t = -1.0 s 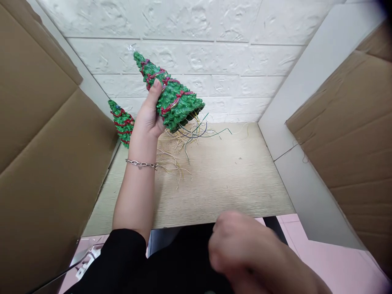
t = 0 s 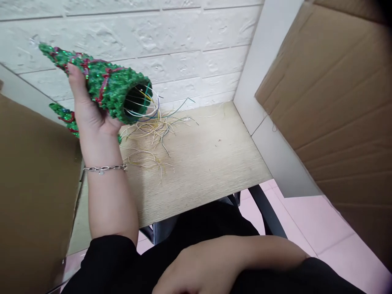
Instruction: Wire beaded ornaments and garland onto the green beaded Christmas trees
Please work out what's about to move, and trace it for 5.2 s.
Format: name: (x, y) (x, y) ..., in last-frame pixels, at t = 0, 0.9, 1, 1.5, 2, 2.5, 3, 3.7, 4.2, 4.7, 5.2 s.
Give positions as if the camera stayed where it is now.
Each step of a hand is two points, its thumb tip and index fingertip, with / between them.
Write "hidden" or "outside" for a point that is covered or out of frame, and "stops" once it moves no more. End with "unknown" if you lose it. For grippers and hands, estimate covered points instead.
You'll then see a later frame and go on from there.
large green beaded Christmas tree with star: (107, 86) (104, 92) (105, 91) (117, 97) (120, 98) (137, 105) (142, 106) stops
yellow and white wire strand: (223, 111) (213, 115) (212, 115) (207, 117) (193, 104) (165, 95) (153, 104) (156, 108) (158, 110) (158, 113) (159, 117)
left hand: (64, 59)/(98, 66) (65, 62)/(83, 71) (67, 62)/(87, 74) (85, 72)/(103, 82) (105, 79)/(114, 87) (138, 92)/(135, 91) (153, 96)/(139, 93) (153, 97)/(139, 93) (156, 99)/(140, 95) stops
right hand: outside (222, 122)/(216, 121) (225, 120)/(219, 120) (212, 116)/(210, 119) (197, 103)/(200, 102) (179, 90)/(182, 100) (158, 106)/(159, 110) (160, 110)/(160, 112) (161, 109)/(165, 113) (156, 116)/(160, 119) (155, 117)/(152, 122)

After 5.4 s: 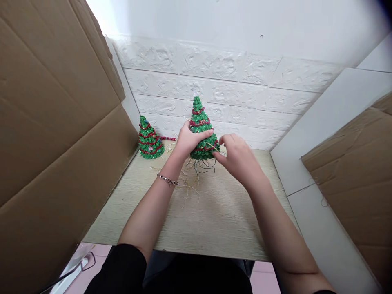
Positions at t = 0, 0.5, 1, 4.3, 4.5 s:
yellow and white wire strand: (215, 149) (224, 145) (215, 151) hidden hidden
right hand: (217, 152)/(217, 146) (228, 148)/(226, 154) (218, 153)/(220, 158) unknown

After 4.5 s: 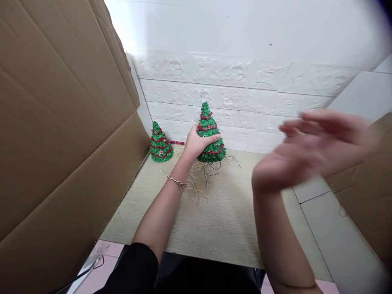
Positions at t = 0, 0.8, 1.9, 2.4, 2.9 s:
large green beaded Christmas tree with star: (209, 137) (207, 134) (220, 135) (216, 138) (218, 140)
left hand: (221, 136)/(208, 128) (221, 134)/(208, 125) (217, 128)/(214, 128) (215, 132)/(219, 136) (224, 142)/(219, 132)
right hand: (260, 126)/(247, 102) (211, 140)/(224, 119) (228, 138)/(220, 134) (220, 139)/(211, 139) (218, 138)/(210, 138)

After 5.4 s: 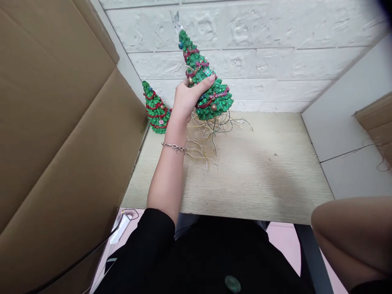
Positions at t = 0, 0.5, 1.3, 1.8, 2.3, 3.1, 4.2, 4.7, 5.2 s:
large green beaded Christmas tree with star: (205, 83) (202, 77) (197, 85) (201, 87) (202, 87) (207, 91) stops
yellow and white wire strand: hidden hidden (203, 162) (256, 118) (264, 108) (279, 100) (246, 113) (231, 124) (232, 117)
left hand: (216, 75)/(208, 78) (215, 71)/(202, 72) (208, 77)/(195, 78) (213, 79)/(200, 80) (214, 75)/(203, 79) (222, 80)/(211, 82) (217, 79)/(208, 82) (217, 81)/(207, 85) (220, 82)/(210, 84)

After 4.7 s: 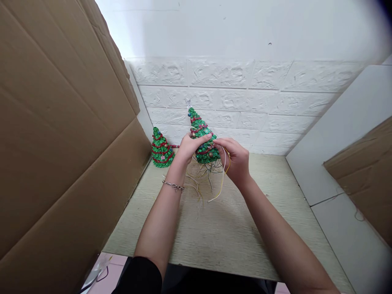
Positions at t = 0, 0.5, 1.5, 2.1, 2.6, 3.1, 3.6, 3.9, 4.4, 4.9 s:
large green beaded Christmas tree with star: (203, 139) (205, 140) (204, 137) (213, 140) (212, 138) (214, 140) (216, 143) (205, 138) (208, 139) (209, 139)
yellow and white wire strand: (225, 170) (226, 164) (206, 166) (240, 155) (228, 163) (240, 158) (231, 151) (225, 147) (220, 148) (222, 151)
left hand: (214, 135)/(207, 135) (216, 136)/(209, 135) (217, 136)/(206, 132) (226, 141)/(214, 134) (225, 137)/(214, 132) (229, 142)/(215, 134) (228, 145)/(217, 138) (216, 140)/(203, 133) (220, 141)/(205, 134) (222, 140)/(206, 135)
right hand: (217, 145)/(209, 144) (224, 140)/(216, 138) (215, 146)/(208, 146) (227, 141)/(222, 126) (213, 157)/(215, 135) (232, 138)/(223, 121) (219, 140)/(226, 120) (223, 140)/(223, 147) (220, 147)/(221, 156) (224, 150)/(226, 157)

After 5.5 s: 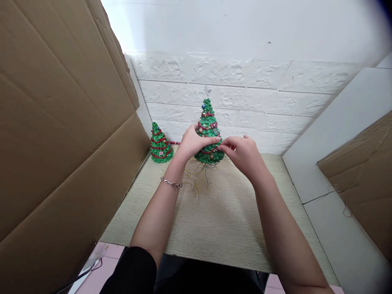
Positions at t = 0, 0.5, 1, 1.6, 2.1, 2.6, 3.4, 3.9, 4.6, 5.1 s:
left hand: (221, 140)/(207, 131) (222, 139)/(212, 127) (220, 127)/(209, 124) (207, 116)/(212, 127) (210, 117)/(216, 131) (210, 117)/(217, 127) (212, 118)/(215, 130) (211, 118)/(217, 131) (208, 119)/(215, 128) (206, 119)/(214, 127)
right hand: (219, 146)/(221, 153) (228, 135)/(229, 122) (235, 137)/(218, 132) (236, 139)/(223, 139) (236, 141)/(223, 139) (235, 141)/(225, 141) (233, 142)/(222, 138) (232, 142)/(222, 141) stops

